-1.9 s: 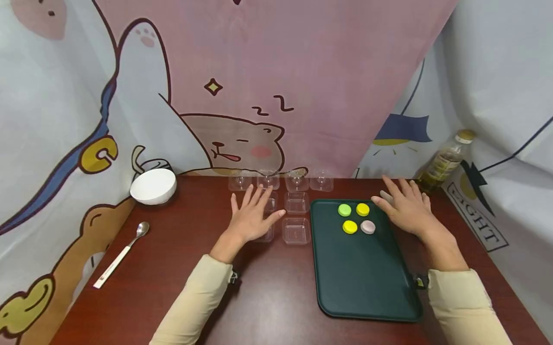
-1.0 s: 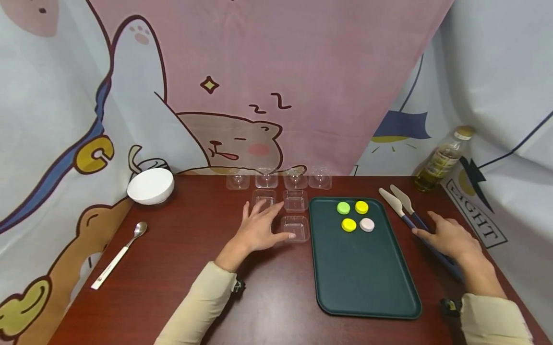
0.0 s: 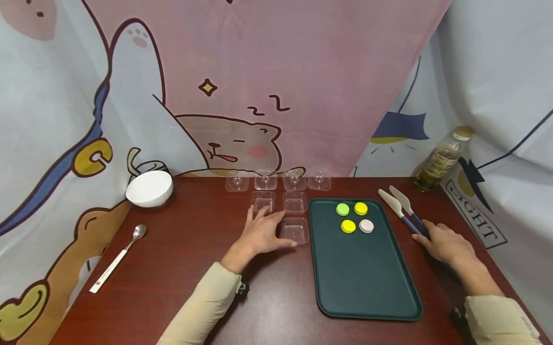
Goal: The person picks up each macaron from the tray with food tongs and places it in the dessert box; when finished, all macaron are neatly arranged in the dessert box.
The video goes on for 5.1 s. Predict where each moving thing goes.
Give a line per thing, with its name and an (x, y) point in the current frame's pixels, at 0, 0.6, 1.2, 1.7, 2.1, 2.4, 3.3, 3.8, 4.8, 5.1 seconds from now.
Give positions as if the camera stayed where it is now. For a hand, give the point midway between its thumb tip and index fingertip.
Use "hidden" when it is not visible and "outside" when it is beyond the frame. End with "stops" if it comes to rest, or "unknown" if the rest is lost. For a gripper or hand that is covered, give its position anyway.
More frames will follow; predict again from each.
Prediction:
blue and cream food tongs: (415, 224) (417, 223) (421, 217) (422, 210) (407, 216) (395, 218) (382, 222) (380, 221) (369, 222) (357, 223)
green macaron: (342, 209) (342, 209) (342, 209) (342, 209) (342, 209) (342, 209) (342, 209) (342, 208) (326, 208) (316, 211)
right hand: (428, 230) (429, 227) (434, 223) (438, 220) (425, 226) (414, 228) (404, 230) (403, 229) (392, 230) (381, 231)

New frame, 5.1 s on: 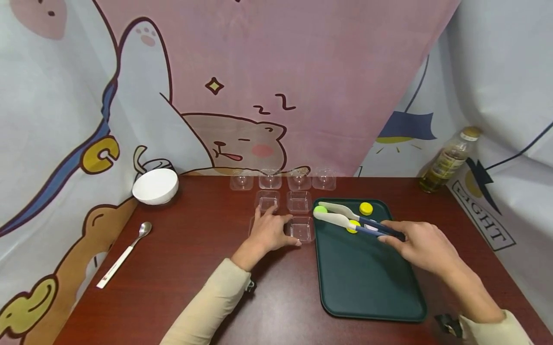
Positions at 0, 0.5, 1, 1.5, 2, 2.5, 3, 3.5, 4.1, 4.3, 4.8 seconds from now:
blue and cream food tongs: (362, 223) (345, 233) (338, 235) (339, 235) (350, 231) (369, 223) (391, 218) (404, 222) (408, 228) stops
green macaron: (321, 211) (304, 222) (299, 228) stops
left hand: (302, 230) (303, 230) (303, 230) (303, 230) (303, 229) (303, 227) (272, 217) (261, 228) stops
right hand: (387, 232) (370, 238) (361, 241) (362, 242) (374, 236) (394, 231) (417, 228) (429, 233) (433, 238) stops

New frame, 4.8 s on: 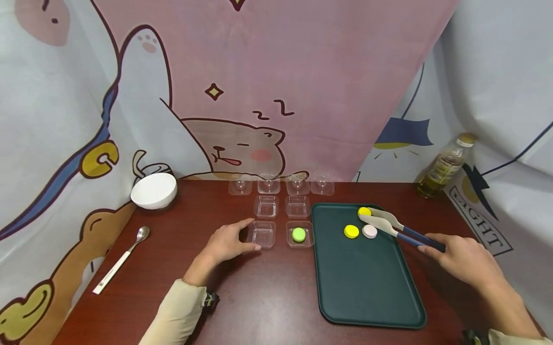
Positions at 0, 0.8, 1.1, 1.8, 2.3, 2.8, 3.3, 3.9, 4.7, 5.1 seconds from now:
blue and cream food tongs: (404, 233) (403, 232) (398, 228) (374, 227) (365, 226) (355, 231) (338, 234) (306, 238) (299, 235) (300, 235)
yellow macaron: (365, 213) (362, 210) (355, 206) (330, 207) (321, 207) (311, 213) (294, 222) (267, 232) (262, 234) (262, 234)
right hand: (428, 244) (427, 241) (423, 237) (401, 234) (392, 234) (381, 238) (362, 241) (329, 242) (320, 238) (322, 238)

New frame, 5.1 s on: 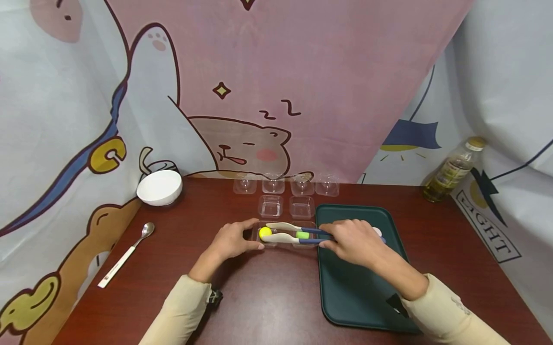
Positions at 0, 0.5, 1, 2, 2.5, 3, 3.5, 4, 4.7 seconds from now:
blue and cream food tongs: (304, 236) (321, 228) (348, 221) (394, 233) (411, 243) (415, 251) (408, 255) (404, 255) (399, 251)
left hand: (267, 233) (267, 233) (268, 233) (268, 233) (267, 231) (255, 210) (265, 205) (269, 204) (271, 204)
right hand: (327, 239) (344, 234) (373, 229) (419, 245) (438, 257) (443, 265) (436, 269) (431, 267) (425, 261)

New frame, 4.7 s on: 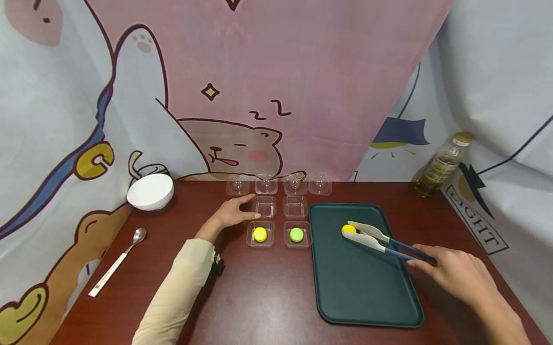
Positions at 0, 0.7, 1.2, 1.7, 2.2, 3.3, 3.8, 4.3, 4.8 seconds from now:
blue and cream food tongs: (391, 247) (389, 245) (387, 244) (384, 236) (374, 221) (325, 201) (300, 201) (296, 206) (296, 206)
yellow macaron: (348, 230) (348, 231) (347, 229) (344, 222) (333, 208) (287, 195) (268, 199) (265, 205) (269, 207)
right hand: (417, 256) (414, 254) (413, 253) (410, 243) (401, 228) (348, 204) (320, 202) (314, 207) (315, 207)

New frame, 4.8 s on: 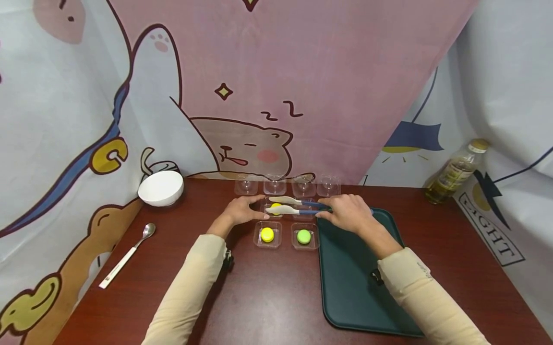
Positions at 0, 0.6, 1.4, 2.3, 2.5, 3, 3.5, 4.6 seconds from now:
blue and cream food tongs: (304, 208) (337, 197) (387, 204) (414, 236) (418, 242) (424, 258) stops
left hand: (273, 206) (273, 206) (272, 204) (300, 201) (302, 202) (304, 203) stops
right hand: (324, 209) (359, 203) (415, 213) (444, 248) (447, 254) (455, 268) (457, 271) (454, 272)

